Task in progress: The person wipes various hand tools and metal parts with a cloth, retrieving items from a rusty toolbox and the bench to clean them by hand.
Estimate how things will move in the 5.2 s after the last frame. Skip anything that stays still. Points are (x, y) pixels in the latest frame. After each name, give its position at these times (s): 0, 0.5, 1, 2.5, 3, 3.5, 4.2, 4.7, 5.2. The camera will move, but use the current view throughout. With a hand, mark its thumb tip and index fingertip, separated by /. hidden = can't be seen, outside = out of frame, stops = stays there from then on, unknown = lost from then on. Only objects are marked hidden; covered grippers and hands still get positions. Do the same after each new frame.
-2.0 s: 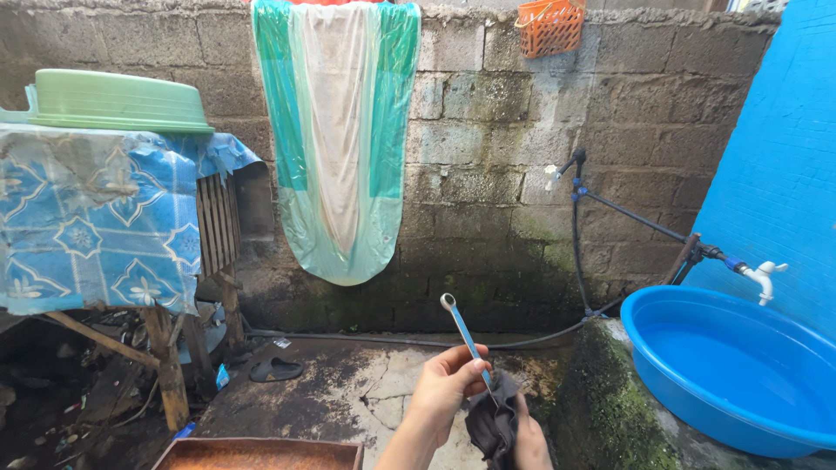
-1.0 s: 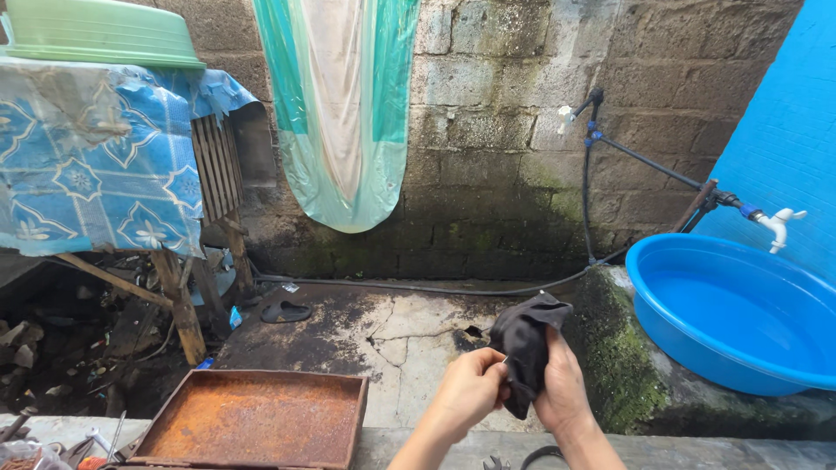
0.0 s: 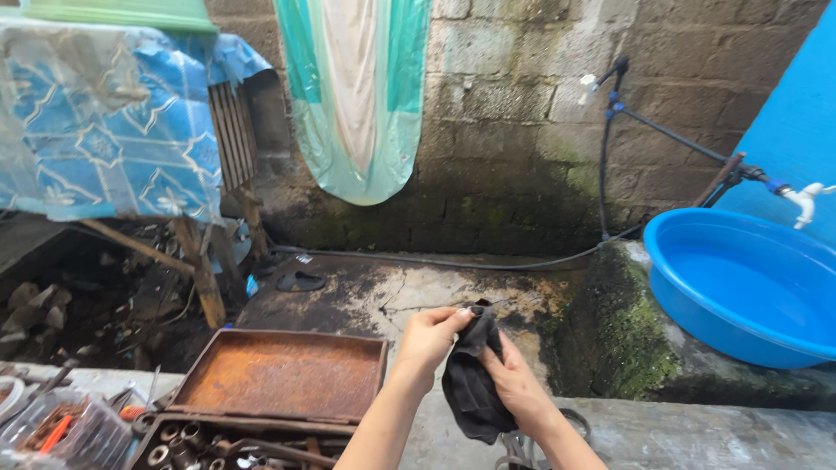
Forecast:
dark gray cloth: (475, 379) (429, 423) (385, 438) (403, 466) (477, 462) outside outside outside (544, 451)
silver combination wrench: (466, 315) (374, 371) (325, 403) (316, 460) (310, 468) stops
dark rusty metal rod: hidden hidden hidden outside outside outside outside outside (470, 428)
left hand: (469, 314)/(473, 318) (334, 338)/(346, 341) (280, 376)/(287, 384) (290, 434)/(283, 440) (416, 433)/(407, 435) (502, 455)/(497, 455) (533, 452)/(538, 445) outside (475, 426)/(470, 447)
right hand: (480, 344)/(469, 332) (425, 396)/(419, 385) (382, 413)/(385, 404) (407, 437)/(413, 436) (489, 436)/(485, 438) (587, 455)/(581, 453) (612, 466)/(605, 465) (602, 462)/(594, 463) (566, 425)/(543, 426)

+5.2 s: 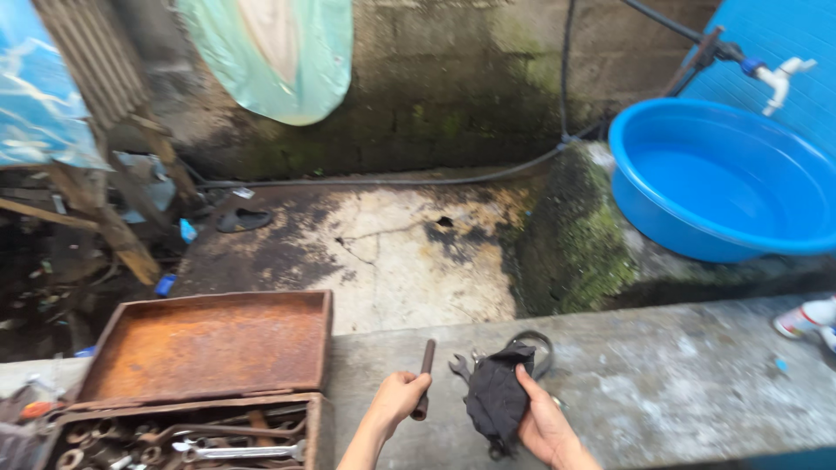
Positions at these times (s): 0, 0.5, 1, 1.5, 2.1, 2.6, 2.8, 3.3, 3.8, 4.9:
dark gray cloth: (499, 396) (469, 336) (456, 260) (521, 224) (476, 294) (457, 297) (470, 310) (478, 308) (413, 315) (354, 421)
dark rusty metal rod: (423, 379) (417, 297) (429, 304) (479, 279) (451, 265) (430, 267) (427, 274) (462, 282) (358, 338) (267, 429)
left hand: (426, 380)/(423, 402) (402, 340)/(394, 342) (428, 326)/(427, 319) (471, 305)/(470, 315) (443, 233)/(434, 233) (416, 207)/(422, 232) (398, 206)/(409, 229) (461, 296)/(454, 284) (304, 344)/(307, 321) (236, 444)/(238, 435)
right hand: (521, 368)/(497, 370) (490, 306)/(455, 307) (478, 230)/(441, 253) (553, 188)/(509, 208) (480, 258)/(450, 285) (480, 270)/(438, 295) (492, 274)/(450, 293) (485, 269)/(468, 283) (414, 284)/(400, 302) (356, 392)/(357, 397)

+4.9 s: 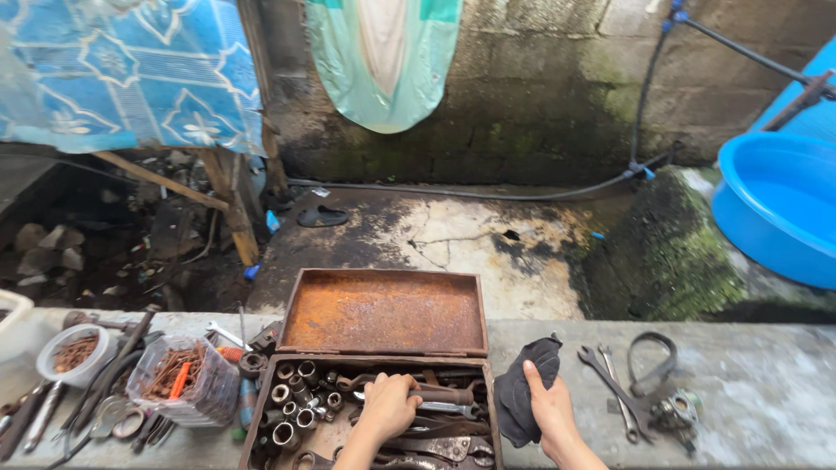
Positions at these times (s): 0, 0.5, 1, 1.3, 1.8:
dark gray cloth: (525, 392) (531, 403) (555, 396) (596, 388) (685, 394)
left hand: (419, 400)/(416, 393) (430, 404)/(435, 398) (489, 376)/(488, 373) (568, 356)/(568, 354) (610, 359)/(608, 360)
right hand: (530, 364)/(523, 371) (537, 376)/(530, 384) (563, 370)/(552, 380) (609, 360)/(595, 368) (699, 367)/(680, 374)

